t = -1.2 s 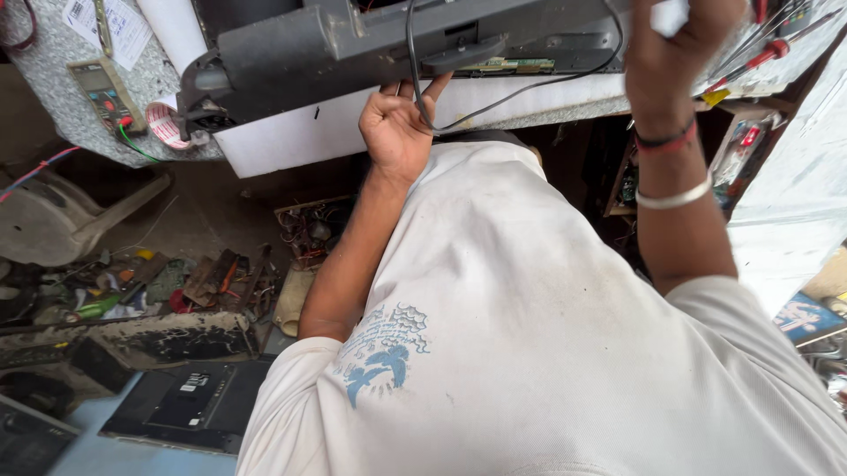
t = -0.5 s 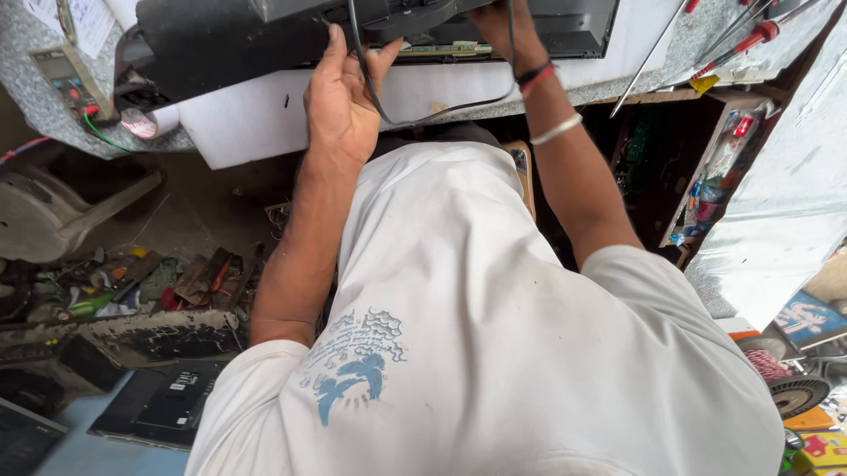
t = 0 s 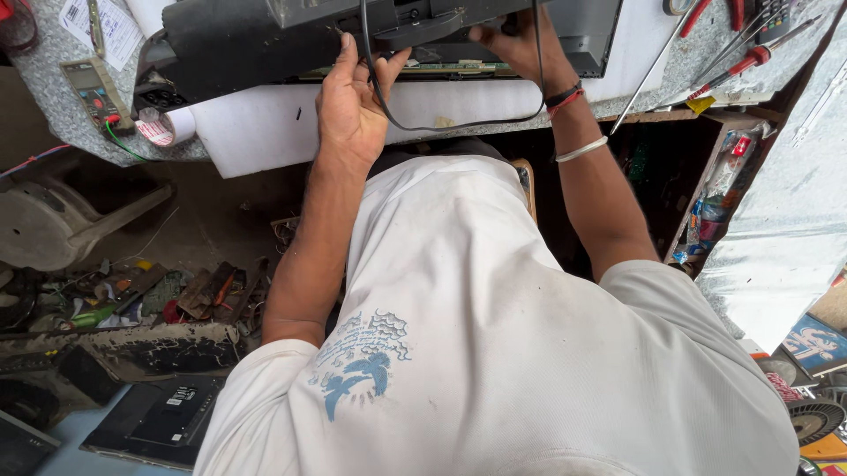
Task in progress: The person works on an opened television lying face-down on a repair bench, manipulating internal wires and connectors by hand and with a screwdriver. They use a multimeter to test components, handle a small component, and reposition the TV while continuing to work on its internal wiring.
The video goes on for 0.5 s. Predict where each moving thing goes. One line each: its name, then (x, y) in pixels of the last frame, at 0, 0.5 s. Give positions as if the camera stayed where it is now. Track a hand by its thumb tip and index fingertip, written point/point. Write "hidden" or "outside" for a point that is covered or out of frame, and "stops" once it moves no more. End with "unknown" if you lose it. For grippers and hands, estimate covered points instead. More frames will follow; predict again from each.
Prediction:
black plastic TV back cover: (331, 29) (295, 30)
black power cord: (470, 124) (587, 49)
left hand: (342, 40)/(370, 36) (328, 34)/(355, 22)
right hand: (476, 18)/(479, 8) (614, 82)/(608, 96)

